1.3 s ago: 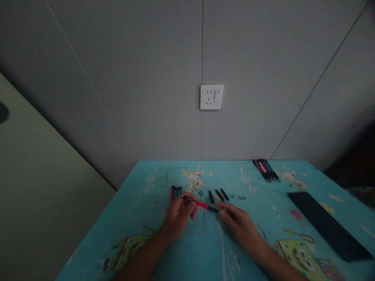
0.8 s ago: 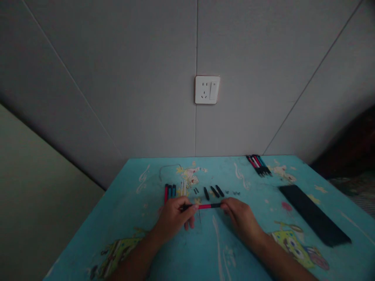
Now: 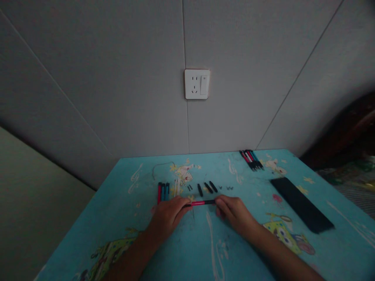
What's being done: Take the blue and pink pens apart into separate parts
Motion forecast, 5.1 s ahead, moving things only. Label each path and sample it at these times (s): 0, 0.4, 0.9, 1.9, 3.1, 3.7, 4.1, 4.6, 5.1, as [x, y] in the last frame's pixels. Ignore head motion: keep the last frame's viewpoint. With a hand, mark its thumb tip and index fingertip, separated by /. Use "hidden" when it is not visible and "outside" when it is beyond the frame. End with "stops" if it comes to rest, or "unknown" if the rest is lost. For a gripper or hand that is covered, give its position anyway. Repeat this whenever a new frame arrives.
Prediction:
pink pen barrel: [197, 203] [195, 208] [198, 202] [189, 196] [198, 214] [197, 210] [200, 216] [197, 210] hidden
black pen grip section: [209, 202] [209, 203] [211, 201] [202, 189] [213, 213] [210, 209] [209, 215] [203, 209] [205, 209]
left hand: [188, 208]/[191, 204] [187, 202]/[179, 222] [191, 200]/[188, 211] [182, 192]/[182, 209] [194, 218]/[192, 218] [195, 215]/[192, 213] [199, 217]/[198, 217] [195, 213]/[200, 205] [194, 214]/[201, 206]
right hand: [218, 201]/[213, 208] [221, 206]/[214, 201] [219, 197]/[214, 196] [237, 189]/[234, 187] [212, 215]/[213, 222] [211, 211]/[209, 215] [207, 219]/[204, 216] [209, 214]/[201, 206] [210, 211]/[204, 207]

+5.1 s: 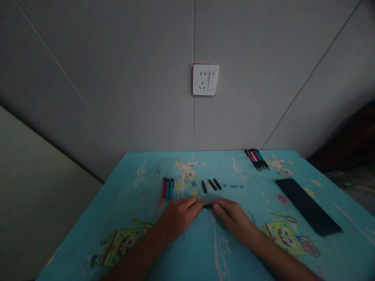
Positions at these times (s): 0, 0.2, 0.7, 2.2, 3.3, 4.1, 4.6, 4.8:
black pen grip section: [209, 206] [215, 197] [224, 193] hidden hidden hidden hidden hidden
white ink refill: hidden [205, 199] [194, 191] [191, 189] [177, 175] [184, 178] [199, 173] [196, 181]
left hand: [198, 211]/[205, 202] [192, 206]/[201, 198] [189, 196]/[192, 194] [185, 196]/[187, 194] [170, 182]/[172, 183] [175, 187]/[177, 185] [172, 183]/[175, 179] [165, 176]/[167, 174]
right hand: [215, 208]/[209, 204] [222, 198]/[218, 196] [225, 198]/[223, 194] [209, 190]/[207, 188] [198, 182]/[201, 186] [197, 184]/[196, 183] [206, 181]/[206, 183] [201, 190]/[203, 194]

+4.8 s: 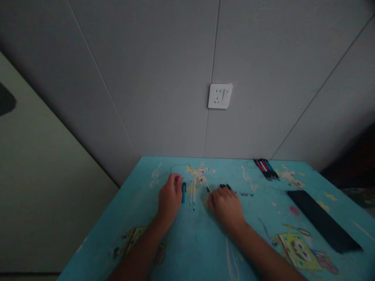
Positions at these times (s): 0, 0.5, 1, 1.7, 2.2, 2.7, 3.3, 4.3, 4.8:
pink pen barrel: hidden [192, 184] [212, 195] [219, 189] [212, 193] [217, 203] [219, 204] [189, 193] [189, 193]
white ink refill: [207, 186] [204, 187] [200, 187] stops
left hand: [181, 179]/[181, 178] [187, 181]/[185, 182] [211, 202]/[213, 198] [208, 197]/[212, 195] [206, 200]/[212, 190] [210, 211]/[219, 198] [211, 213]/[219, 198] [213, 212]/[209, 215] [199, 194]/[203, 212]
right hand: [213, 195]/[215, 199] [202, 196]/[203, 193] [218, 192]/[216, 190] [224, 189]/[221, 185] [221, 186]/[215, 190] [214, 196]/[209, 207] [215, 195]/[210, 203] [192, 180]/[192, 184] [201, 202]/[199, 203]

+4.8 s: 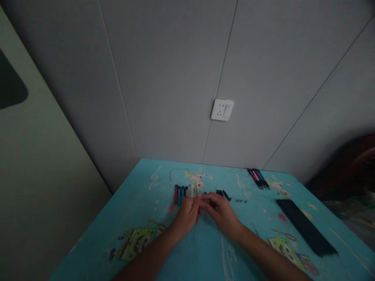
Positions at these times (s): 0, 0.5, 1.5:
left hand: [199, 197]/[202, 215] [200, 194]/[202, 197] [199, 173]/[196, 174]
right hand: [202, 203]/[199, 205] [203, 196]/[202, 199] [291, 218]/[297, 207]

